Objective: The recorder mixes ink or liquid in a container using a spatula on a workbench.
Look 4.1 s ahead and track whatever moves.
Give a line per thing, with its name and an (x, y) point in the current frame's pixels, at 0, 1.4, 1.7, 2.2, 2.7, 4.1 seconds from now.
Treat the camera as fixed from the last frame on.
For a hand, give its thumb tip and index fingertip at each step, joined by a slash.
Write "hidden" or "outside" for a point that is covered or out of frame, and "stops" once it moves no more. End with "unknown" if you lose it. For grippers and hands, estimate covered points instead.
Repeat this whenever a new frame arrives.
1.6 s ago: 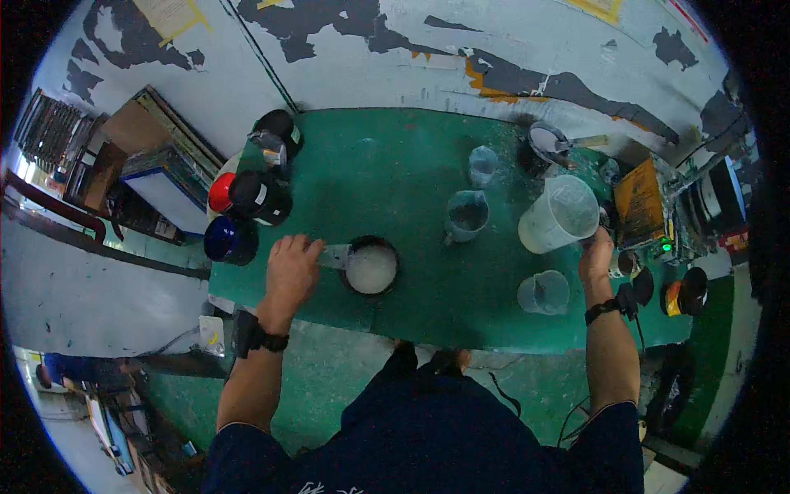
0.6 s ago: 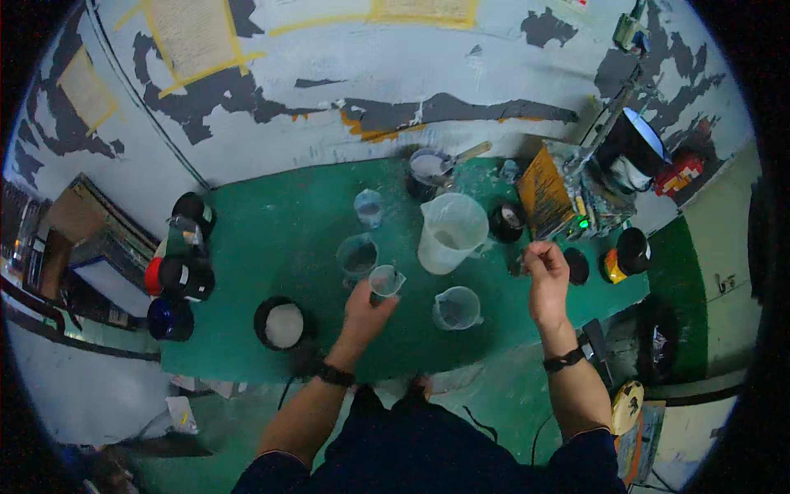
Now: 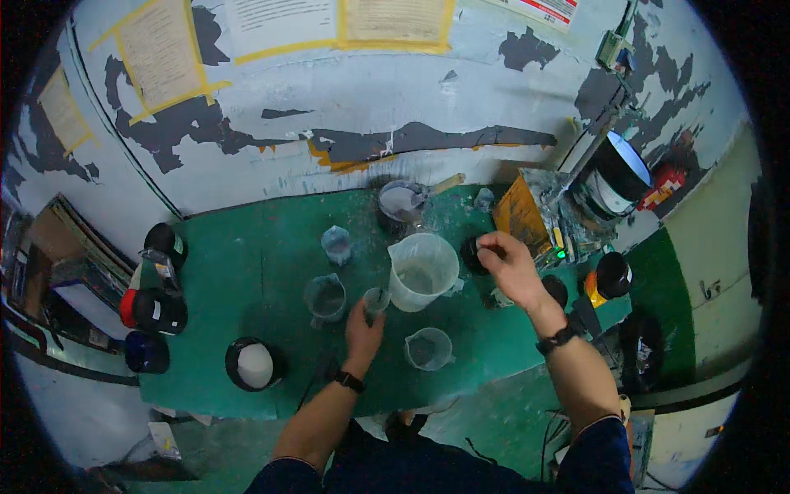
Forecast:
metal spatula with wooden handle: (432, 191) (444, 174) (442, 182) (439, 200) (437, 188) (448, 212)
left hand: (383, 314)/(366, 297) (344, 405)/(339, 390) (341, 408)/(337, 395) (340, 409)/(335, 397) (342, 406)/(339, 395) (326, 410)/(325, 397)
right hand: (482, 254)/(482, 244) (479, 160)/(482, 152) (477, 168)/(483, 159) (455, 198)/(462, 196) (468, 187)/(474, 176) (470, 215)/(478, 218)

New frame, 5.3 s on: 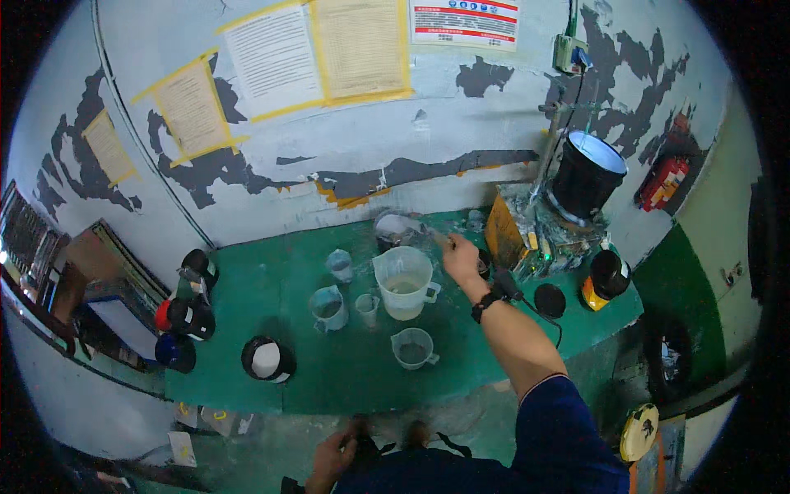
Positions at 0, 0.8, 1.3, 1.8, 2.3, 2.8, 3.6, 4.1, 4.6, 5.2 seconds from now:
metal spatula with wooden handle: (428, 232) (430, 244) (440, 247) (528, 362) (639, 385) (645, 300) (621, 258) (628, 250) (620, 253) (612, 271)
left hand: (355, 441)/(350, 435) (358, 448)/(356, 440) (347, 443)/(346, 435) (394, 445)/(395, 437) (533, 448)/(532, 438) (598, 382)/(591, 377) (594, 271)/(588, 275) (590, 267)/(584, 267) (607, 276)/(606, 269) (603, 277)/(598, 275)
right hand: (446, 242)/(448, 235) (449, 257)/(445, 258) (461, 275)/(456, 274) (546, 407)/(542, 399) (641, 419)/(639, 414) (656, 331)/(653, 323) (636, 274)/(630, 270) (644, 259)/(638, 259) (635, 266)/(630, 258) (627, 283)/(620, 273)

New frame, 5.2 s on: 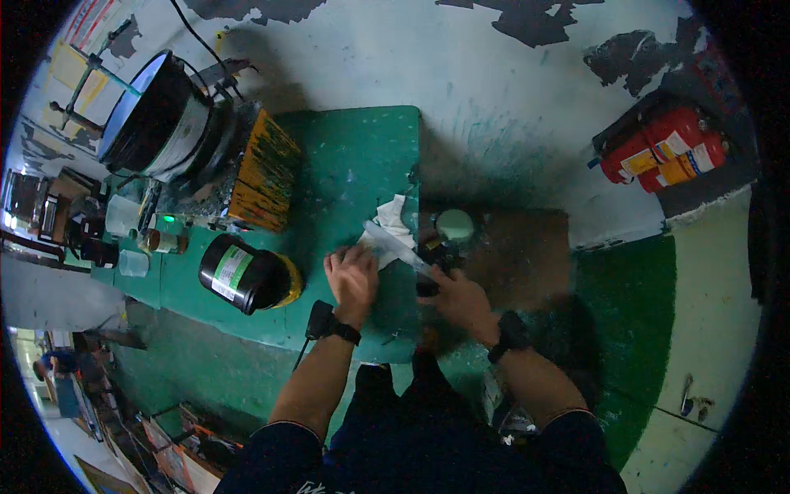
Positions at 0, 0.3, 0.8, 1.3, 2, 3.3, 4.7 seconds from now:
metal spatula with wooden handle: (410, 257) (475, 289) (422, 251) (411, 258) (455, 264) (431, 260) (405, 258)
white ink-stained rag: (389, 233) (392, 235) (395, 247) stops
left hand: (373, 259)/(368, 251) (379, 262)/(374, 255) (393, 288)/(390, 271) (398, 291)/(392, 272) (394, 294)/(390, 272) stops
right hand: (434, 293)/(432, 267) (501, 328)/(496, 308) (451, 294)/(459, 268) (436, 295)/(443, 264) (473, 303)/(484, 280) (466, 297)/(471, 279) (430, 294)/(436, 263)

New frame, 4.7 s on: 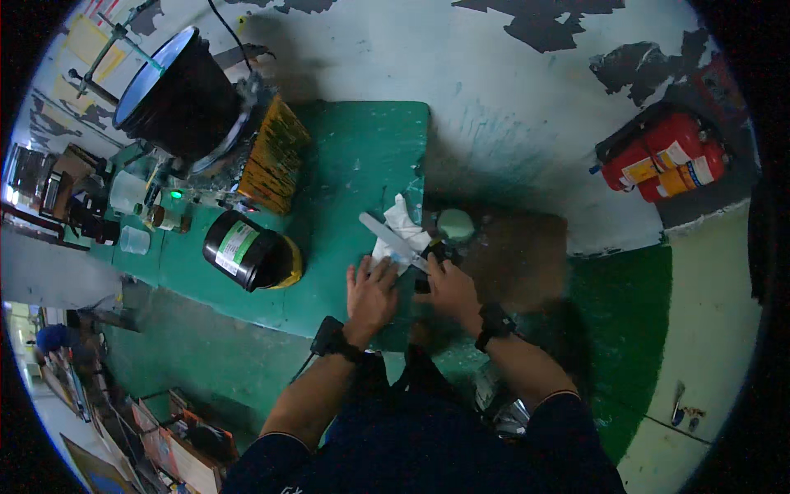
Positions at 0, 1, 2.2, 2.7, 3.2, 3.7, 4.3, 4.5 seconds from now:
metal spatula with wooden handle: (405, 249) (438, 260) (169, 358) (119, 384) (81, 304) (84, 234) (91, 225) (94, 223)
left hand: (395, 288)/(394, 265) (356, 343)/(349, 318) (196, 394)/(204, 381) (122, 389)/(127, 383) (89, 314)/(95, 307) (113, 263)/(115, 256) (117, 245)/(110, 231) (117, 244)/(110, 231)
right hand: (428, 286)/(435, 256) (472, 290)/(463, 304) (194, 389)/(195, 379) (134, 404)/(122, 375) (86, 310)/(85, 297) (82, 236)/(85, 230) (90, 230)/(93, 222) (93, 228)/(95, 222)

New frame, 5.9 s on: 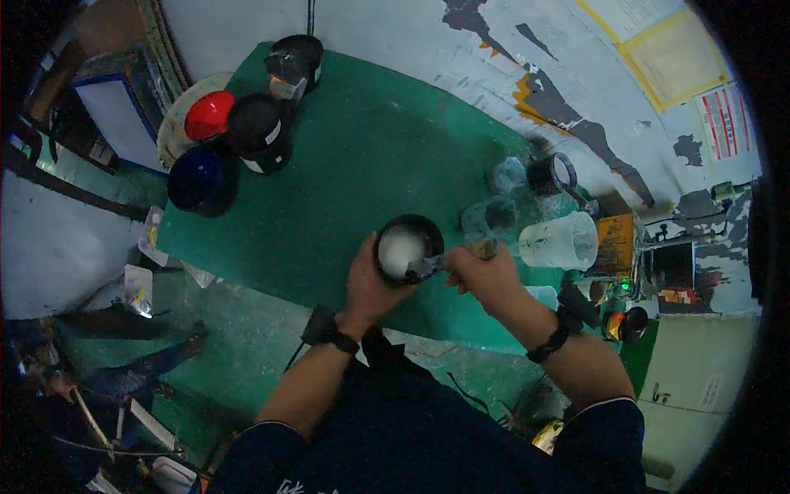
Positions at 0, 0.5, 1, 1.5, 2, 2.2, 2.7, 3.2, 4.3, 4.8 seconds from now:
metal spatula with wooden handle: (444, 259) (443, 241) (458, 247) (451, 259) (450, 238) (442, 231) (449, 222) (450, 243) (428, 224) (438, 221)
right hand: (447, 250)/(451, 268) (448, 254)/(436, 235) (466, 249)/(467, 249) (461, 249)/(459, 259) (456, 254)/(448, 229) (449, 248)/(437, 229) (462, 232)/(447, 220) (458, 247)/(462, 245) (440, 239)/(420, 220) (454, 231)/(433, 222)

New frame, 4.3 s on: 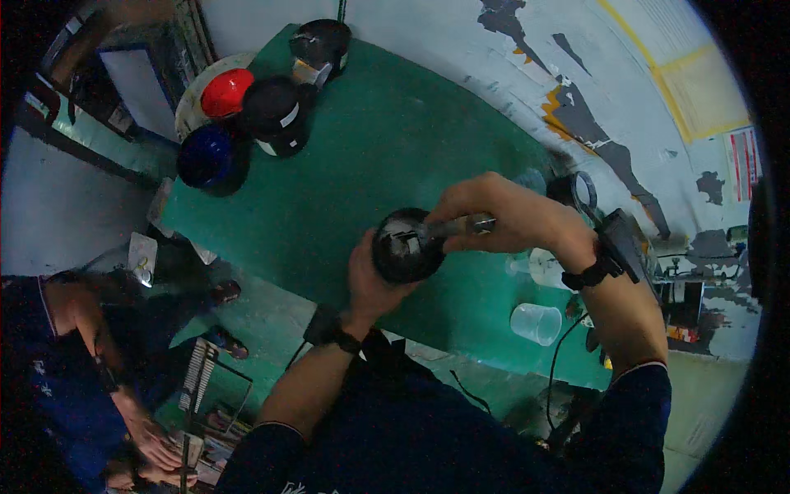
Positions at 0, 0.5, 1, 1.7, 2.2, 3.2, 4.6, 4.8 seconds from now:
metal spatula with wooden handle: (442, 230) (453, 227) (462, 251) (453, 229) (445, 224) (451, 267) (443, 233) (441, 235)
left hand: (420, 278)/(380, 229) (405, 288)/(387, 226) (402, 286)/(385, 227) (398, 291)/(369, 229) (409, 276)/(378, 222) (399, 291)/(383, 232) (413, 298)/(382, 235) (420, 291)/(392, 234)
right hand: (453, 248)/(434, 225) (467, 240)/(448, 228) (469, 260)/(467, 247) (463, 228)/(462, 228) (459, 242)/(439, 222) (460, 266)/(465, 267) (462, 249)/(438, 233) (455, 248)/(429, 237)

